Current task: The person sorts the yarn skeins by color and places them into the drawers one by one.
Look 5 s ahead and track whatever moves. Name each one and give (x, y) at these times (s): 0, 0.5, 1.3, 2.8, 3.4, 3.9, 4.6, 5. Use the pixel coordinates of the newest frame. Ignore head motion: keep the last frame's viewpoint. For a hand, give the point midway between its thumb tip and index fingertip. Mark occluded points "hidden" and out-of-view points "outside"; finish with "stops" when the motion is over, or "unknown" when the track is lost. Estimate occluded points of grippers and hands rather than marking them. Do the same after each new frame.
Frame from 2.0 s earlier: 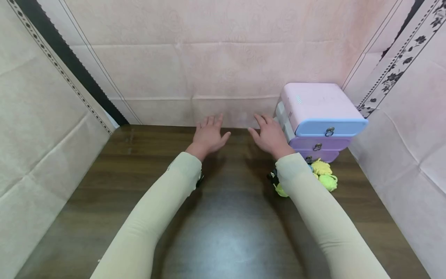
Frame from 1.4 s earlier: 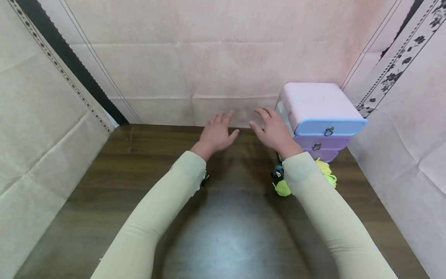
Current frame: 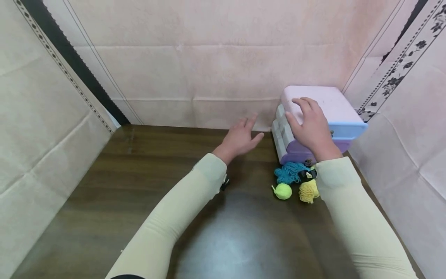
pastel three-drawer organizer: (318, 122) (318, 122) (318, 122) (318, 122) (318, 123) (317, 123) (314, 118) (306, 117)
blue drawer with ring pull: (334, 130) (334, 130) (334, 130) (334, 130) (330, 131) (329, 130) (325, 126) (316, 125)
right hand: (289, 106) (304, 105) (332, 106) (351, 120) (350, 121) (350, 123) (347, 119) (339, 118)

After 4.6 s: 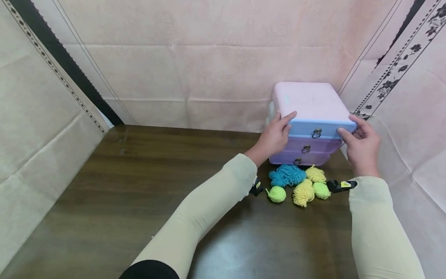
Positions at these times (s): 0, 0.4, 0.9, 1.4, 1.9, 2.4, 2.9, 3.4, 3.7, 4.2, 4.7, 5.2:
pastel three-drawer organizer: (308, 121) (300, 119) (283, 118) (267, 117) (252, 119) (239, 121) (234, 122) stops
blue drawer with ring pull: (318, 129) (310, 128) (290, 126) (271, 124) (255, 125) (240, 126) (235, 127) stops
left hand: (292, 118) (284, 116) (265, 114) (244, 114) (228, 113) (213, 115) (208, 117) (207, 116) (207, 116) (207, 116) (206, 110) (208, 99)
right hand: (341, 122) (333, 121) (315, 120) (298, 119) (283, 119) (268, 120) (263, 121) (263, 122) (263, 121) (263, 121) (263, 124) (247, 129)

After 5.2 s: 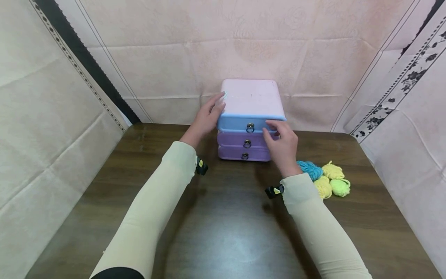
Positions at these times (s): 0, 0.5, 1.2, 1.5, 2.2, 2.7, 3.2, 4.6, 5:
blue drawer with ring pull: (251, 124) (251, 124) (251, 123) (251, 124) (251, 128) (251, 131) (252, 134) (252, 139) (252, 138)
right hand: (263, 125) (253, 129) (251, 130) (251, 132) (250, 136) (250, 139) (250, 144) (250, 151) (254, 154)

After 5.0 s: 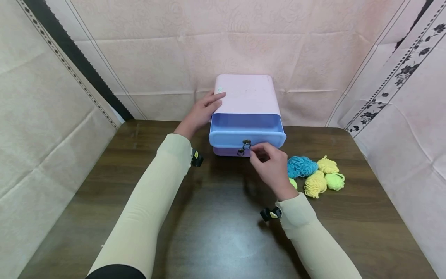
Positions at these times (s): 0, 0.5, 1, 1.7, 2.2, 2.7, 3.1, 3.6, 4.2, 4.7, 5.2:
small lime-green yarn ball with loose end: (291, 184) (291, 184) (291, 184) (285, 187) (285, 185) (285, 184) (286, 178) (291, 169) (298, 154) (301, 142) (300, 133)
right hand: (249, 150) (257, 157) (268, 165) (276, 179) (278, 185) (279, 185) (280, 176) (286, 166) (293, 152) (295, 139) (294, 130)

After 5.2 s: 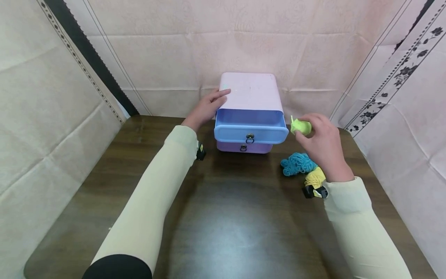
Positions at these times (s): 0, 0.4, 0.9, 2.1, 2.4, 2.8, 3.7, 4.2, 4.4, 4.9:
small lime-green yarn ball with loose end: (302, 128) (298, 122) (293, 119) (266, 125) stops
right hand: (296, 126) (293, 120) (288, 117) (281, 117) (287, 120) (294, 124) (308, 137) (314, 145) (314, 150) (319, 161)

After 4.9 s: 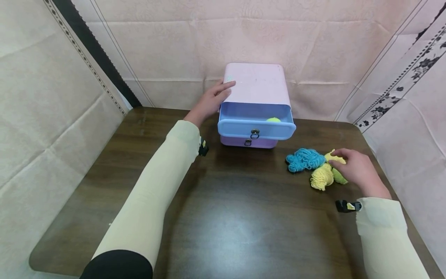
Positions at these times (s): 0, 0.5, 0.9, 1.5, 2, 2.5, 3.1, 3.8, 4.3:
lime-green yarn skein: (340, 176) (340, 175) (340, 175) (340, 174) (344, 166) (342, 158) (333, 149) (326, 140) (321, 133)
right hand: (328, 158) (332, 169) (333, 171) (335, 173) (338, 165) (336, 156) (327, 148) (321, 139) (315, 131)

